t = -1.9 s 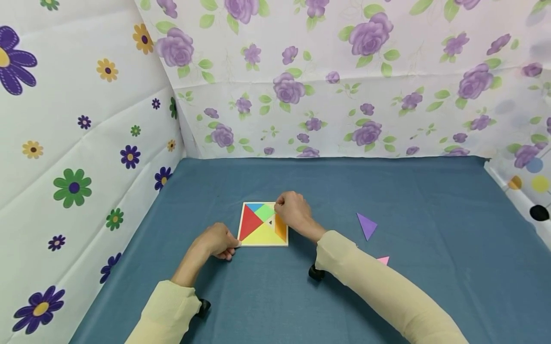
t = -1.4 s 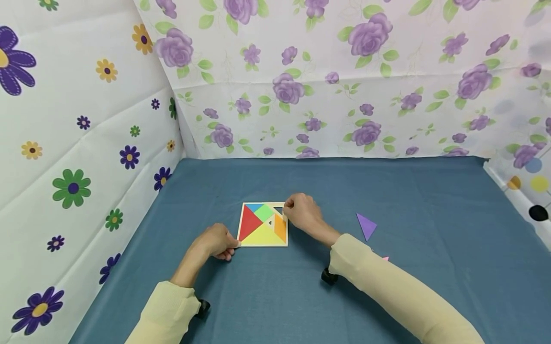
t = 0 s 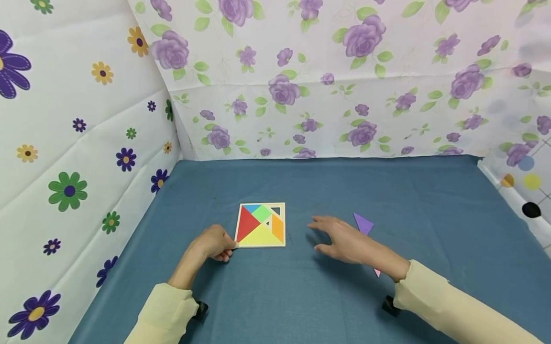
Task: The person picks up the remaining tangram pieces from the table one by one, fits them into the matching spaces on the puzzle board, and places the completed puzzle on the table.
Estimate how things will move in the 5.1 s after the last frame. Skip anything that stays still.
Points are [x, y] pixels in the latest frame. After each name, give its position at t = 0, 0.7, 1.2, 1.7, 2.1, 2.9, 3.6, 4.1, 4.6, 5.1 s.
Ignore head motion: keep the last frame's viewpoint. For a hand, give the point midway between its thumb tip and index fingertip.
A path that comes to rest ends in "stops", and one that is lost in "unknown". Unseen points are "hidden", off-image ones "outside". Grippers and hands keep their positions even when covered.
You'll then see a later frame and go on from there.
right hand: [308, 235] [331, 254] [350, 262] [365, 263] stops

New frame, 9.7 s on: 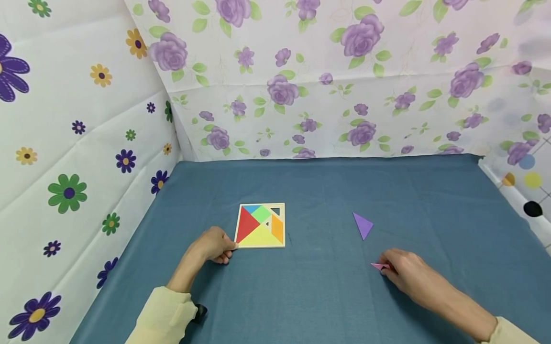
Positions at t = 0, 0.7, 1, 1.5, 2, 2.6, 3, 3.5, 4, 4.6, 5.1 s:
small pink triangle piece: [380, 267] [383, 270] [384, 264] [387, 264] [385, 268] [384, 267] [382, 268] [369, 259] [355, 249] [346, 241] [337, 231]
right hand: [374, 268] [379, 270] [381, 268] [372, 258] [369, 255] [369, 256] [367, 257] [359, 248] [348, 240] [336, 234] [327, 221]

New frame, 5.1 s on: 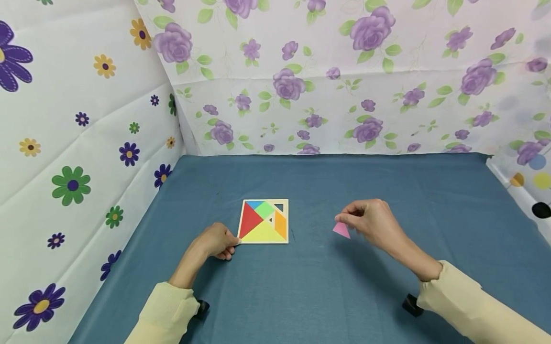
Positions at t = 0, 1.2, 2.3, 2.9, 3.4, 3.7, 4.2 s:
small pink triangle piece: [342, 229] [310, 203] [284, 195] [274, 201] [271, 207] [271, 210] [270, 215]
right hand: [332, 219] [306, 195] [282, 187] [274, 192] [271, 197] [270, 200] [270, 205]

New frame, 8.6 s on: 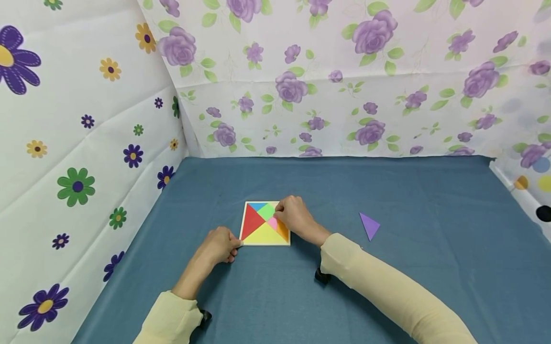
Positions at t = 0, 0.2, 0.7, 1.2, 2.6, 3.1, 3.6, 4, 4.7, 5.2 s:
right hand: [271, 213] [272, 216] [272, 210] [285, 208] [320, 219] [339, 215] [353, 214] [359, 216] [357, 223] [358, 223]

